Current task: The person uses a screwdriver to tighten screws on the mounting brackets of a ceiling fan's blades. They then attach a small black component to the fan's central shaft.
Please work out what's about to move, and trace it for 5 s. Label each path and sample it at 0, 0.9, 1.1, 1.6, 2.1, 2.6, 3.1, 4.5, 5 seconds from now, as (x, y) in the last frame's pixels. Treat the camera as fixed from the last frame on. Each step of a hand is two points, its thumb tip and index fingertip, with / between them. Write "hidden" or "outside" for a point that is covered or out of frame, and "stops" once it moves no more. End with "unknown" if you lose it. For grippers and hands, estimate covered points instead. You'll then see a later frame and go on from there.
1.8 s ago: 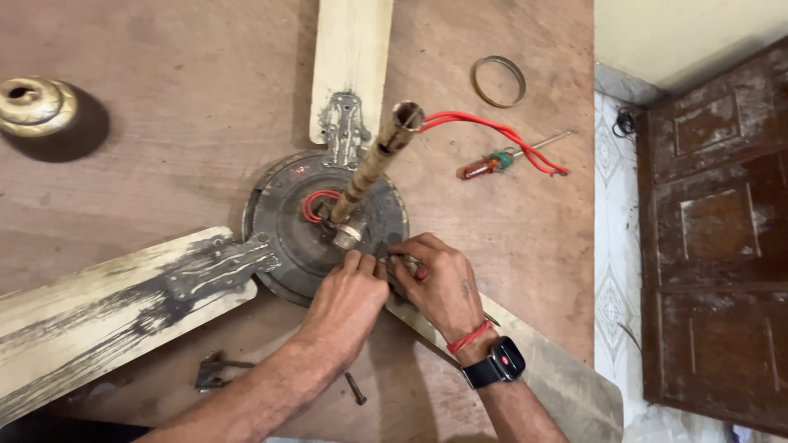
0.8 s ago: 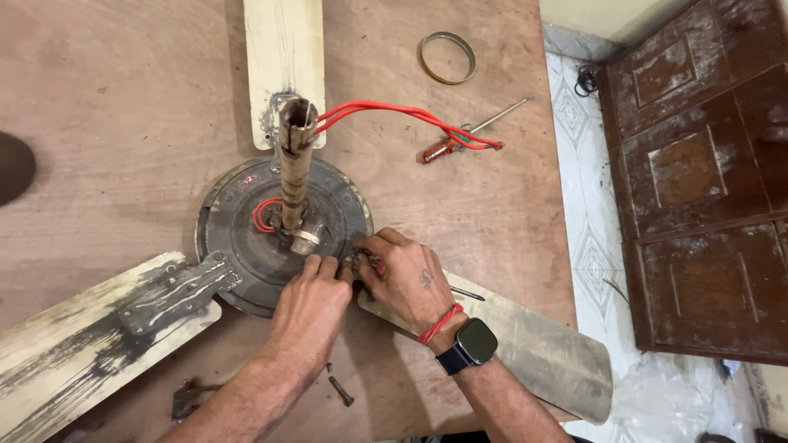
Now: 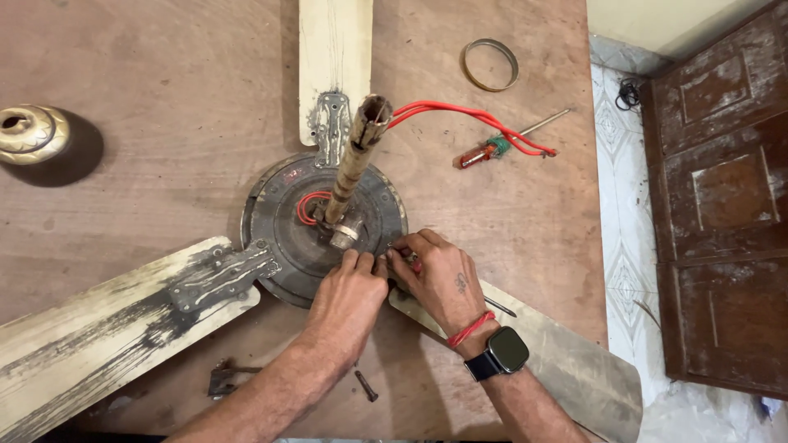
red-handled screwdriver with dark shaft: (415, 263) (415, 267) (416, 267) (416, 267) (418, 266) (435, 256) (464, 257) (434, 250) (420, 251)
right hand: (393, 255)/(398, 248) (400, 265)/(392, 248) (396, 265)/(391, 248) (394, 261)/(392, 245) (391, 255)/(394, 247) (403, 248)/(408, 234) (459, 239)/(476, 201) (437, 254)/(454, 217) (416, 261)/(446, 236)

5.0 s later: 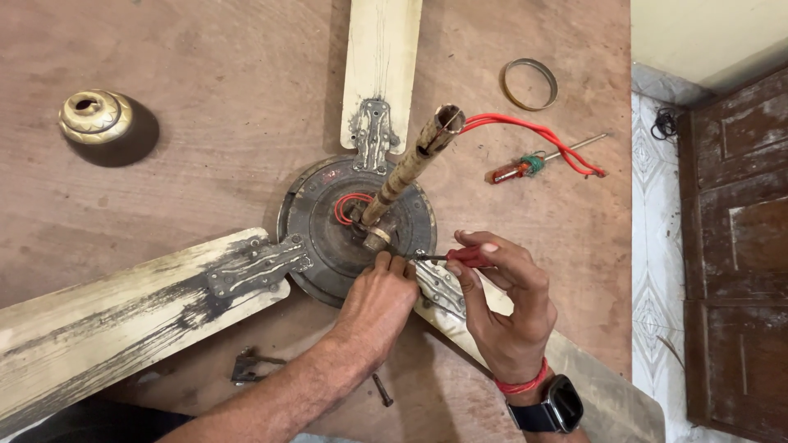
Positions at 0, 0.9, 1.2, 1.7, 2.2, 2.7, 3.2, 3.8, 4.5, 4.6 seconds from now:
left hand: (379, 316)/(397, 276) (382, 313)/(397, 275) (381, 315)/(397, 275) (383, 312)/(398, 277) (382, 312)/(398, 276) (388, 298)/(400, 274) (389, 302)/(402, 271) (384, 311)/(398, 277) stops
right hand: (457, 267)/(493, 245) (464, 266)/(501, 246) (465, 267)/(502, 248) (462, 267)/(500, 247) (457, 268)/(503, 249) (456, 266)/(492, 243) (451, 268)/(500, 246) (455, 270)/(502, 257) (452, 281)/(483, 265) (451, 280)/(491, 264)

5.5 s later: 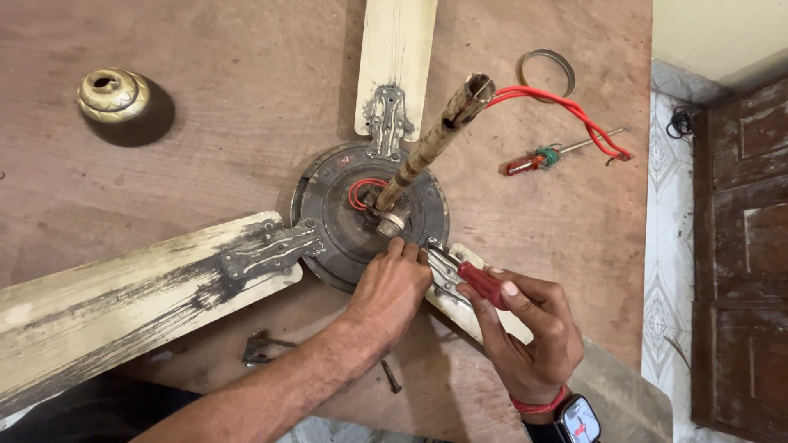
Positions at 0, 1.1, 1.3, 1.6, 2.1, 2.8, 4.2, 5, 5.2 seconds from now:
red-handled screwdriver with dark shaft: (472, 276) (464, 280) (468, 281) (470, 276) (469, 277) (519, 249) (462, 255) stops
left hand: (397, 293)/(409, 270) (396, 293)/(413, 264) (395, 293)/(411, 265) (391, 298)/(411, 266) (389, 306)/(411, 267) (391, 302)/(409, 267) (393, 306)/(409, 274) stops
right hand: (470, 292)/(509, 280) (460, 307)/(489, 301) (462, 302)/(499, 301) (473, 303)/(501, 300) (473, 301)/(501, 301) (511, 258)/(509, 225) (438, 256)/(441, 236) stops

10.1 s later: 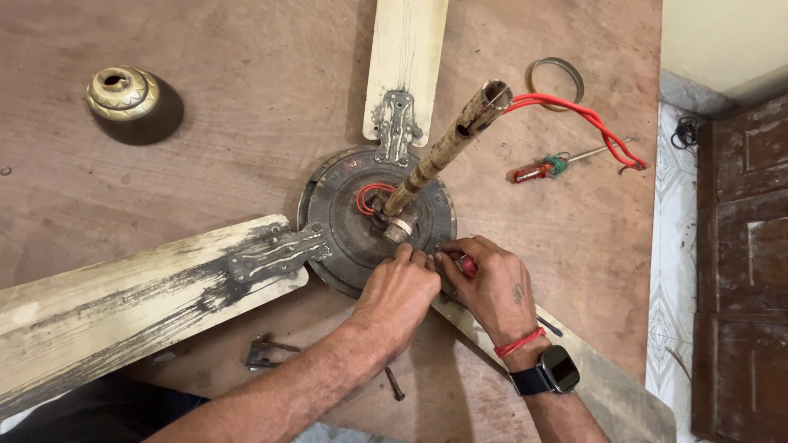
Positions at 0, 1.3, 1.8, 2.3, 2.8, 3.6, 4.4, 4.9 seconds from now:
red-handled screwdriver with dark shaft: (468, 266) (468, 269) (469, 269) (467, 271) (466, 270) (541, 269) (515, 270) (511, 267)
left hand: (397, 311)/(414, 280) (397, 310)/(420, 256) (399, 312)/(411, 280) (404, 304)/(415, 271) (399, 306)/(415, 266) stops
right hand: (443, 258)/(447, 246) (448, 258)/(446, 247) (449, 261)/(446, 247) (447, 264)/(446, 246) (449, 266)/(447, 246) (551, 259)/(573, 240) (529, 265)/(561, 269) (525, 262)/(555, 265)

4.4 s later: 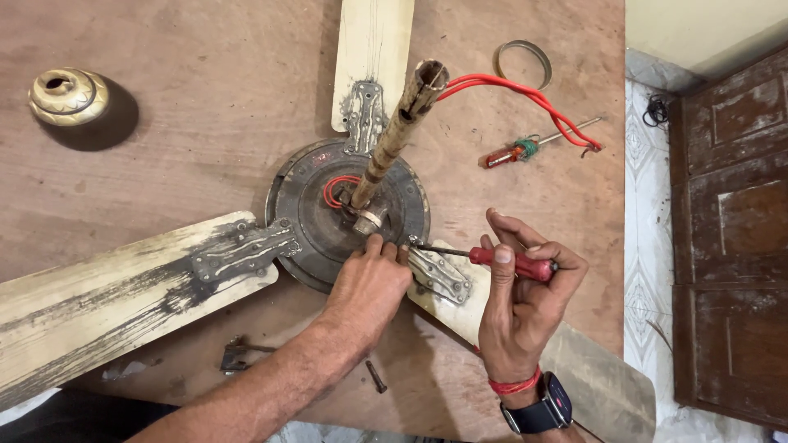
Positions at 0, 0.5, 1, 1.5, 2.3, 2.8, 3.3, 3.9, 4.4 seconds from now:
red-handled screwdriver with dark shaft: (485, 257) (481, 255) (482, 270) (485, 285) (483, 274) (488, 260) (488, 254) (481, 260) (463, 251)
right hand: (499, 252)/(530, 254) (495, 249)/(525, 250) (497, 267)/(526, 276) (494, 295)/(530, 296) (485, 284)/(526, 282) (503, 271)/(547, 246) (505, 268)/(552, 227) (498, 275)/(542, 234) (470, 261)/(502, 230)

